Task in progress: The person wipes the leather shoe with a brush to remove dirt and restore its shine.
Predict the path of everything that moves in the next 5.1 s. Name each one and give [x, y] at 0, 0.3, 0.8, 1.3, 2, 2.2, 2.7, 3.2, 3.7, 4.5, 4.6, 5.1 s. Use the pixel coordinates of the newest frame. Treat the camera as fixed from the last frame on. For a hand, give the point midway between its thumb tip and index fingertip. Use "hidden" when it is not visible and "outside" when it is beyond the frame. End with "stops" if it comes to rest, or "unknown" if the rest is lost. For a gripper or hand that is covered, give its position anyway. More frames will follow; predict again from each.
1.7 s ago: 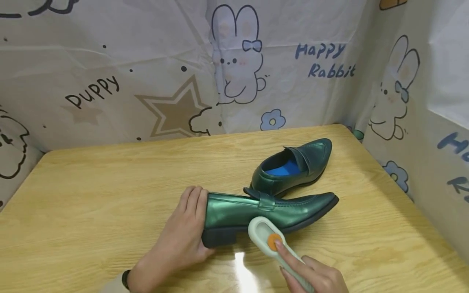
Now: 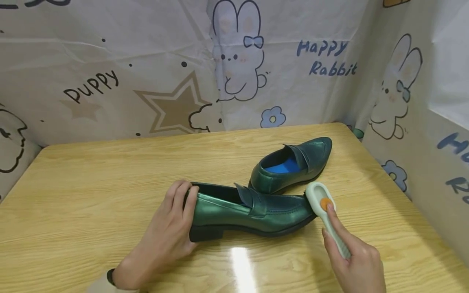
green leather loafer: [253, 212] [251, 216] [249, 221] [250, 225] [248, 225] [251, 227] [255, 238] [254, 239] [218, 218] [212, 216] stops
pale green shoe brush with orange button: [328, 214] [321, 225] [324, 236] [321, 220] [310, 212] [320, 225] [335, 240] [329, 238] [277, 205] [270, 219] [277, 210] [274, 213]
left hand: [197, 210] [195, 210] [194, 208] [206, 230] [209, 225] [213, 232] [223, 242] [224, 240] [190, 221] [183, 218] stops
right hand: [318, 218] [315, 226] [318, 235] [313, 223] [305, 216] [311, 227] [325, 242] [319, 239] [274, 211] [268, 221] [270, 217] [267, 220]

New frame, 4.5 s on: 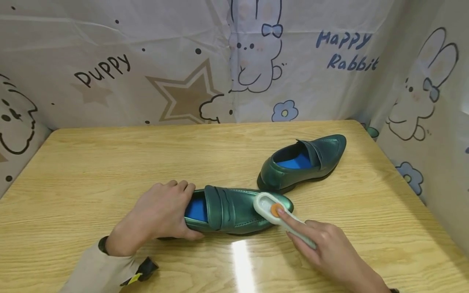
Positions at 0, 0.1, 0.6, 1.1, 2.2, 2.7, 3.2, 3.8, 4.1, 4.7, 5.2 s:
green leather loafer: [222, 210] [222, 209] [222, 209] [221, 208] [225, 215] [232, 230] [232, 229] [231, 230] [233, 229] [232, 232] [233, 236]
pale green shoe brush with orange button: [282, 216] [290, 208] [287, 211] [286, 213] [290, 209] [278, 223] [298, 220] [291, 218] [306, 219] [289, 224] [300, 242]
left hand: [194, 210] [193, 210] [194, 210] [195, 210] [196, 218] [202, 231] stops
right hand: [279, 218] [282, 214] [279, 218] [279, 219] [283, 213] [275, 227] [292, 224] [286, 221] [297, 222] [284, 227] [298, 240]

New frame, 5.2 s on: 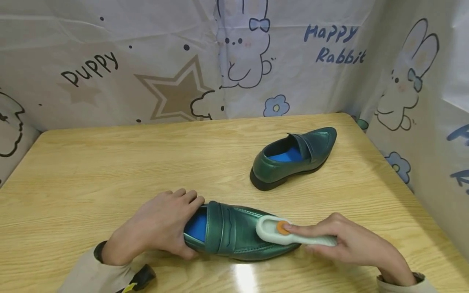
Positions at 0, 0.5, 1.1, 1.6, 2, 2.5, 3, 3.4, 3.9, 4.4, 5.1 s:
green leather loafer: [226, 230] [226, 222] stops
pale green shoe brush with orange button: [291, 233] [286, 205] [273, 213] [272, 235] [262, 216] [245, 197] [255, 242] [246, 218] [240, 214] [252, 248] [232, 209]
right hand: [289, 231] [282, 213] [269, 219] [269, 237] [256, 218] [241, 201] [251, 242] [241, 222] [237, 218] [247, 249] [228, 213]

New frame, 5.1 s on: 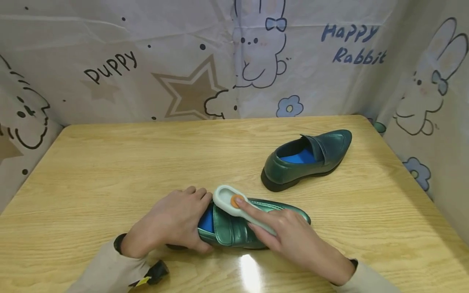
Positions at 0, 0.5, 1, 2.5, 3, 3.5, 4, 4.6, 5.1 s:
green leather loafer: [235, 223] [236, 220] [235, 225] [237, 217] [240, 205] [242, 203] [241, 214] [241, 212] [243, 215]
pale green shoe brush with orange button: [243, 208] [247, 247] [242, 215] [250, 231] [249, 193] [252, 224] [248, 210] [252, 236] [253, 215]
left hand: [207, 222] [206, 222] [207, 223] [207, 220] [213, 202] [213, 207] [212, 213] [177, 207] [182, 202]
right hand: [240, 212] [244, 248] [237, 221] [246, 232] [244, 199] [248, 228] [244, 217] [250, 244] [251, 224]

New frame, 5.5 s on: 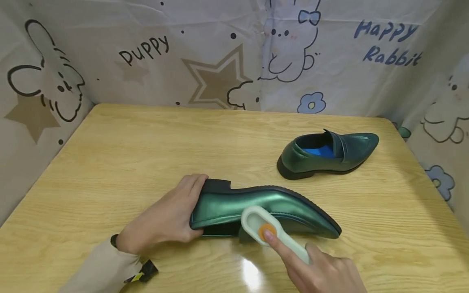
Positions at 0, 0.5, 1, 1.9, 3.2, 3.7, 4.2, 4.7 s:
pale green shoe brush with orange button: [273, 236] [242, 206] [216, 222] [212, 223] [224, 201] [215, 220] [210, 228] [218, 222]
left hand: [203, 200] [202, 201] [199, 206] [199, 206] [201, 208] [200, 207] [203, 208] [199, 209]
right hand: [269, 242] [238, 212] [215, 226] [211, 225] [220, 212] [212, 226] [215, 230] [219, 223]

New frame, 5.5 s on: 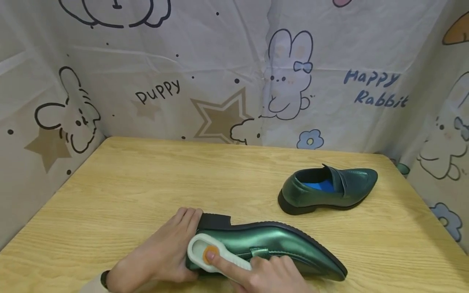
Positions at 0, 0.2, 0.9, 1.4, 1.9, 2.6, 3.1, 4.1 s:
pale green shoe brush with orange button: [218, 256] [229, 232] [224, 243] [220, 249] [217, 251] [224, 240] [224, 240] [233, 244]
right hand: [217, 258] [224, 244] [219, 251] [217, 256] [213, 259] [219, 248] [219, 251] [229, 253]

